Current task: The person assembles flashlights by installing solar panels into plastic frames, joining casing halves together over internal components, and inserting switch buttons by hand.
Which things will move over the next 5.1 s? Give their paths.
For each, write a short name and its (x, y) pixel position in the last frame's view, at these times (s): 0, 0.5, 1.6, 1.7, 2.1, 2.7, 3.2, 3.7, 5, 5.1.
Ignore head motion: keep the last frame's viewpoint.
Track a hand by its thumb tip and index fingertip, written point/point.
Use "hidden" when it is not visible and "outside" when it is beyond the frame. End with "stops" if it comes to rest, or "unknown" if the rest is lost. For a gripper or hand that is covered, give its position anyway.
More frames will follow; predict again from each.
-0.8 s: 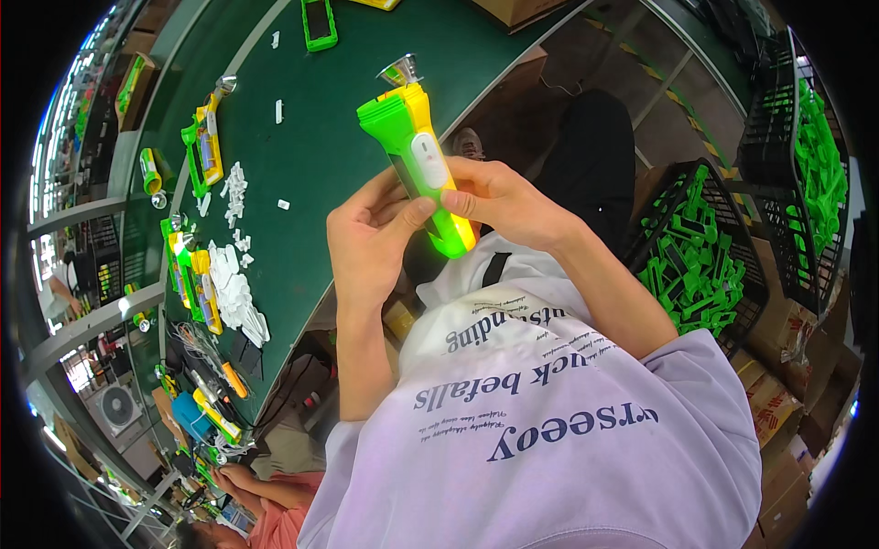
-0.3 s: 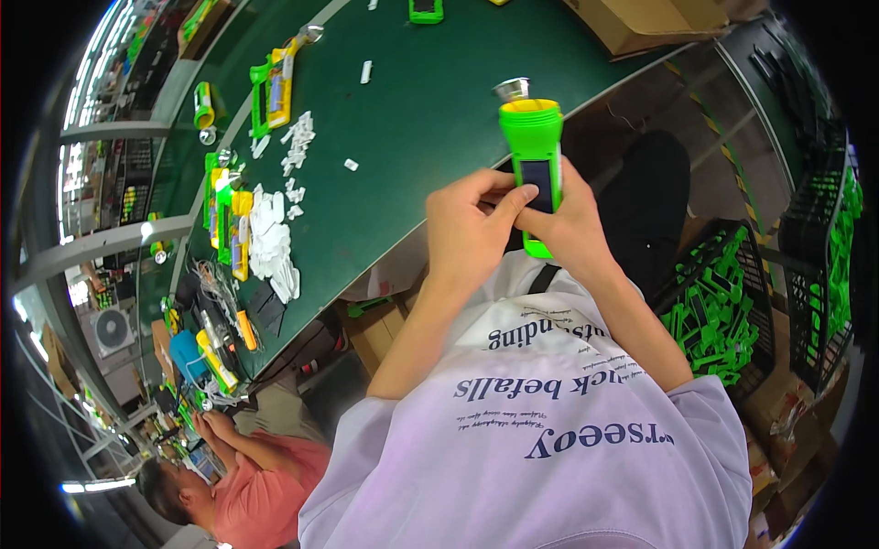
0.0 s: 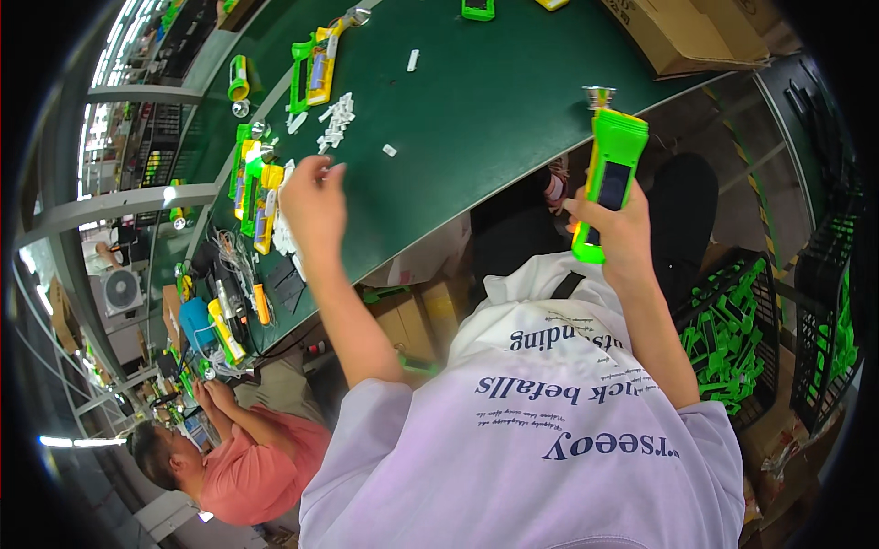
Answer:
green and yellow flashlight: (607, 185) (608, 181) (603, 191) (606, 193) (601, 198) (594, 199) (599, 192) (578, 187) (619, 210) (629, 206)
white oval side cover: hidden (310, 177) (392, 198) (395, 190) (411, 195) (569, 180) (581, 176) hidden (637, 206) (645, 201)
left hand: (338, 169)/(329, 162) (313, 184)/(301, 182) (394, 207)/(393, 181) (390, 203)/(393, 179) (403, 204)/(411, 179) (570, 204)/(559, 165) (574, 193)/(572, 175) (581, 183)/(564, 168) (441, 140)/(441, 136) (399, 142)/(392, 137)
right hand: (569, 204)/(587, 176) (574, 207)/(584, 172) (570, 221)/(582, 187) (572, 223)/(583, 188) (569, 235)/(579, 192) (569, 239)/(572, 190) (573, 233)/(577, 185) (547, 227)/(580, 204) (612, 242)/(585, 226) (623, 235)/(595, 220)

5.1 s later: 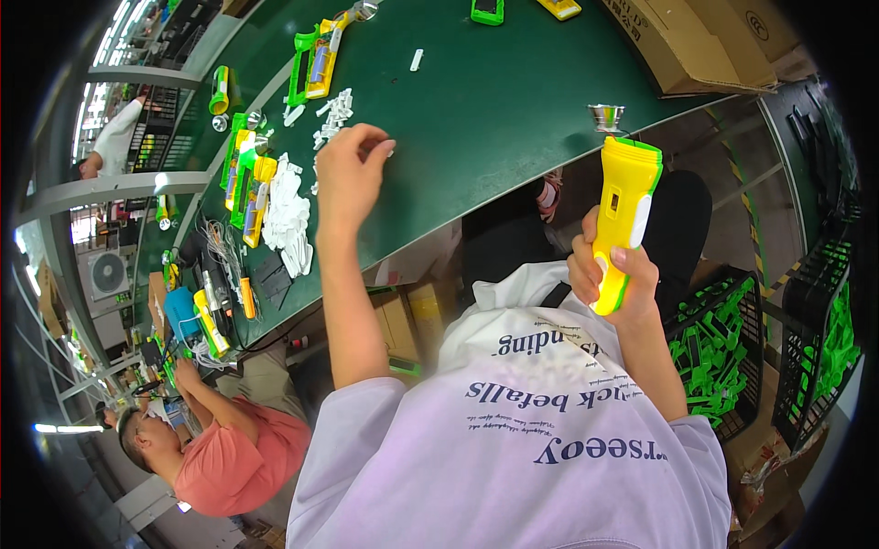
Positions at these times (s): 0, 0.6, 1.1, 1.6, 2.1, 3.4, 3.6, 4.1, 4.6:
green and yellow flashlight: (624, 224) (624, 219) (637, 236) (627, 237) (614, 229) (590, 232) (569, 218) outside (277, 20)
white oval side cover: (640, 220) (644, 212) (656, 237) (646, 241) (634, 226) (603, 230) hidden hidden hidden
small white switch button: (389, 151) (463, 142) (632, 233) (620, 222) (608, 205) (575, 213) hidden hidden hidden
left hand: (394, 144)/(387, 138) (464, 149)/(461, 140) (618, 240)/(621, 225) (611, 226)/(596, 215) (608, 199)/(627, 196) (565, 196)/(550, 153) (557, 250)/(547, 140) outside outside/(268, 10)
right hand: (616, 253)/(588, 235) (624, 246)/(592, 228) (640, 279)/(598, 258) (614, 280)/(589, 262) (609, 261)/(584, 256) (571, 267)/(563, 254) (574, 257)/(586, 216) (556, 113)/(563, 76) (575, 129)/(570, 105)

